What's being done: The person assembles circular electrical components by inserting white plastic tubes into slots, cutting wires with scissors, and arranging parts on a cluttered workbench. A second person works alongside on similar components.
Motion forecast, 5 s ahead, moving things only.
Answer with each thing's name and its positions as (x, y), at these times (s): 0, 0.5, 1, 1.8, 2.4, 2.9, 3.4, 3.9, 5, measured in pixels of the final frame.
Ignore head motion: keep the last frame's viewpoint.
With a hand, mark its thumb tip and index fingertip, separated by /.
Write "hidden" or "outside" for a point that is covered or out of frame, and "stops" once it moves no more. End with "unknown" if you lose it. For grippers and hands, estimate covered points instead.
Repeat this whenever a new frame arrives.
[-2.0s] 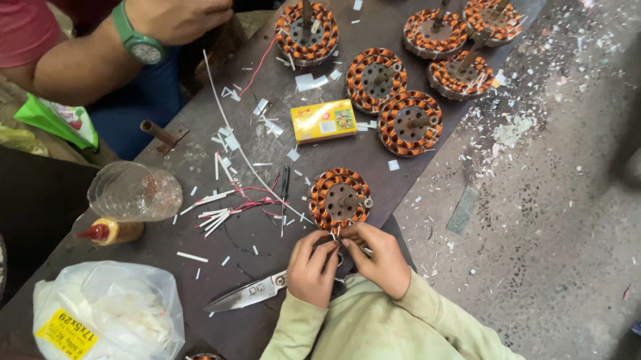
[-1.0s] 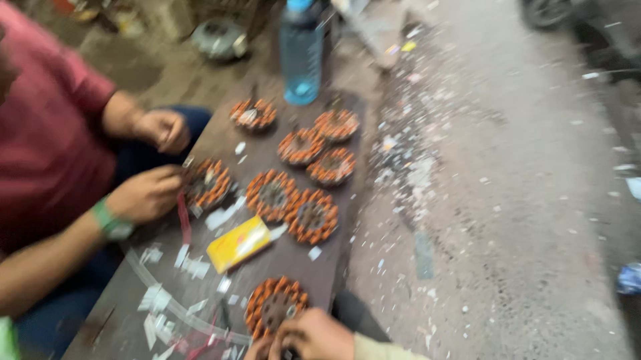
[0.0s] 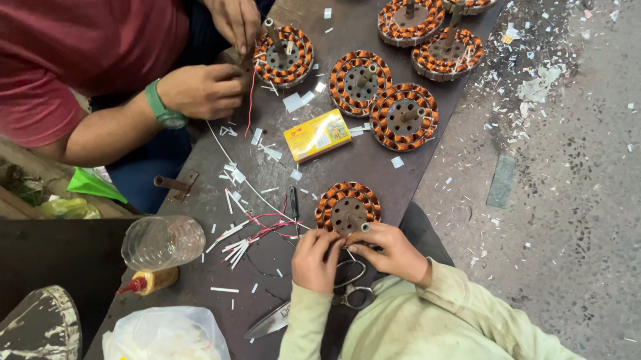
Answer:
left hand: (339, 242)/(334, 235) (339, 246)/(333, 239) (340, 244)/(334, 238) (348, 256)/(343, 250) (340, 245)/(336, 239) (340, 245)/(335, 237) (348, 257)/(344, 253) (347, 252)/(343, 246) (346, 251)/(340, 246)

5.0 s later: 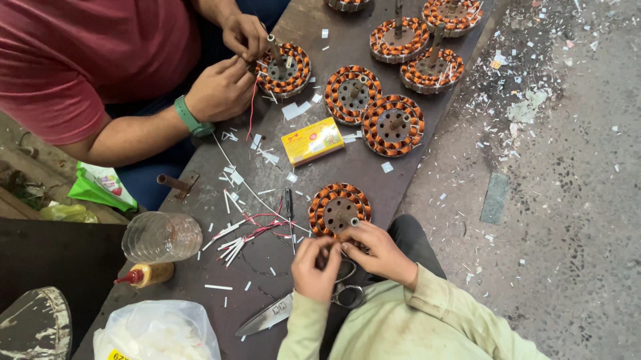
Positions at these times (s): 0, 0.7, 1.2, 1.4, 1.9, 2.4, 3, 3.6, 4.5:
large metal scissors: (284, 306) (284, 306) (284, 306) (284, 306) (284, 306) (284, 306) (284, 306) (269, 319) (430, 286)
left hand: (337, 250)/(332, 245) (336, 250)/(333, 245) (335, 251)/(331, 245) (339, 255)/(335, 249) (336, 249)/(332, 244) (331, 245)/(325, 238) (335, 248)/(332, 241) (323, 237)/(322, 235) (322, 242)/(317, 231)
right hand: (346, 248)/(342, 240) (345, 248)/(343, 240) (344, 248)/(343, 241) (344, 247)/(343, 240) (345, 247)/(342, 239) (345, 247)/(342, 239) (351, 295)/(347, 284) (348, 295)/(340, 285) (446, 326)/(451, 321)

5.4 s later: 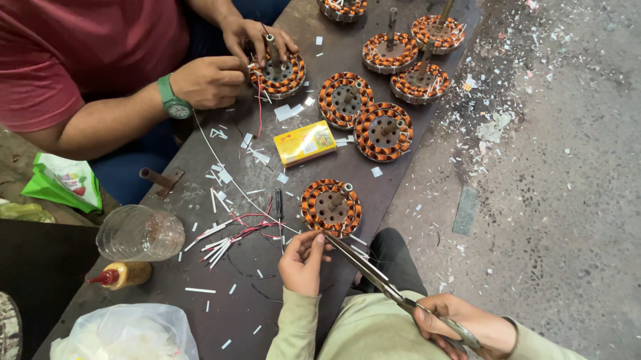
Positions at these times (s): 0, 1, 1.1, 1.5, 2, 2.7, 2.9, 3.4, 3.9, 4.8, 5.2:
large metal scissors: (399, 297) (392, 298) (392, 298) (375, 294) (365, 289) (425, 285) (430, 300) (411, 300) (396, 289) (398, 280) (425, 284)
left hand: (320, 239)/(320, 232) (320, 240)/(321, 233) (320, 240)/(321, 233) (320, 241)/(321, 233) (319, 242)/(321, 234) (328, 247)/(314, 229) (341, 242)/(332, 232) (325, 258)/(326, 254) (328, 271)/(330, 267) (298, 257)/(293, 248) (336, 254)/(335, 254)
right hand: (418, 313)/(431, 337) (419, 318)/(421, 340) (418, 314)/(420, 340) (398, 294)/(401, 329) (386, 291)/(392, 325) (456, 311)/(444, 326) (476, 322)/(458, 341) (440, 328)/(435, 336) (411, 335)/(425, 316) (425, 332)/(429, 300) (454, 331)/(453, 315)

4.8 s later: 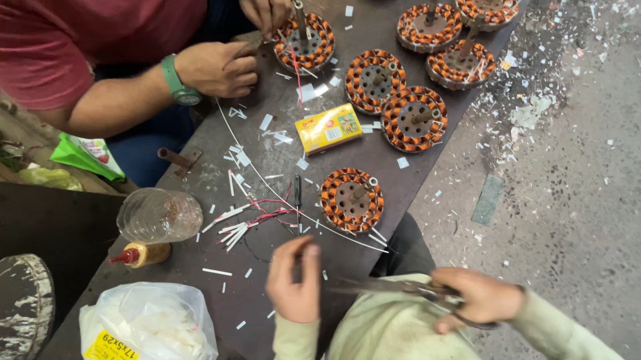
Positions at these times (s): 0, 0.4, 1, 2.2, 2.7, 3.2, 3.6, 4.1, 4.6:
large metal scissors: (416, 289) (443, 293) (398, 279) (397, 296) (334, 296) outside stops
white insulating tube: (377, 240) (377, 240) (377, 240) (377, 240) (377, 240) (382, 238) (383, 235) (391, 230) (389, 233)
left hand: (311, 249)/(306, 239) (349, 244)/(349, 243) (337, 261)/(343, 262) (293, 264)/(294, 258) (358, 241)/(356, 233) (357, 238)/(352, 234) (354, 231)/(351, 227) (358, 237)/(361, 226) (361, 237)/(360, 226)
right hand: (437, 332)/(444, 298) (467, 332)/(467, 314) (409, 328)/(422, 300) (390, 319)/(410, 298) (359, 286)/(360, 264) (382, 243)/(387, 237) (385, 245)/(385, 234) stops

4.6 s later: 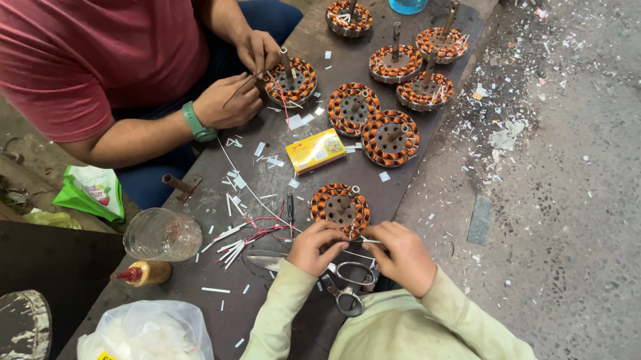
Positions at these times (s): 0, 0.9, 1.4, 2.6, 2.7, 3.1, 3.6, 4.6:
white insulating tube: (371, 241) (360, 240) (360, 237) (348, 241) stops
white insulating tube: hidden hidden hidden (369, 239) (368, 238) (384, 223) (379, 230) (365, 227)
left hand: (345, 246)/(344, 237) (339, 245)/(341, 234) (341, 241)/(340, 233) (345, 230)/(347, 221) (347, 232)/(349, 223) (347, 234)/(353, 224) (350, 233)/(350, 224) (341, 235)/(345, 220)
right hand: (367, 246)/(367, 236) (354, 245)/(356, 233) (360, 240)/(362, 232) (369, 246)/(371, 237) (368, 244)/(371, 237) (377, 227)/(378, 218) (369, 234)/(369, 226) (365, 231)/(366, 222)

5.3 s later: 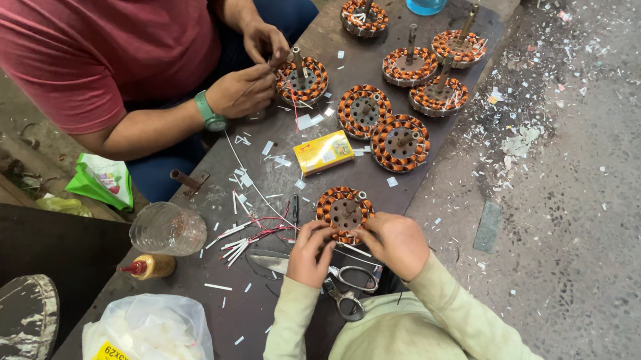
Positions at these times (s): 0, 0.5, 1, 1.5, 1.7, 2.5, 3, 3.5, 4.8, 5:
short red lead wire: hidden hidden hidden (272, 230) (268, 231) (258, 222) (284, 238) (322, 260) hidden hidden
left hand: (333, 243)/(332, 228) (329, 238)/(312, 223) (330, 242)/(316, 226) (274, 236)/(267, 222) (262, 236)/(262, 225) (253, 224)/(252, 219) (283, 266)/(279, 253) (349, 277)/(334, 277) outside outside
right hand: (358, 233)/(366, 229) (367, 248)/(375, 231) (355, 250)/(359, 243) (378, 255)/(387, 236) (387, 262)/(394, 248) (393, 265)/(396, 253) (323, 274)/(316, 246) (370, 274)/(355, 261) outside outside

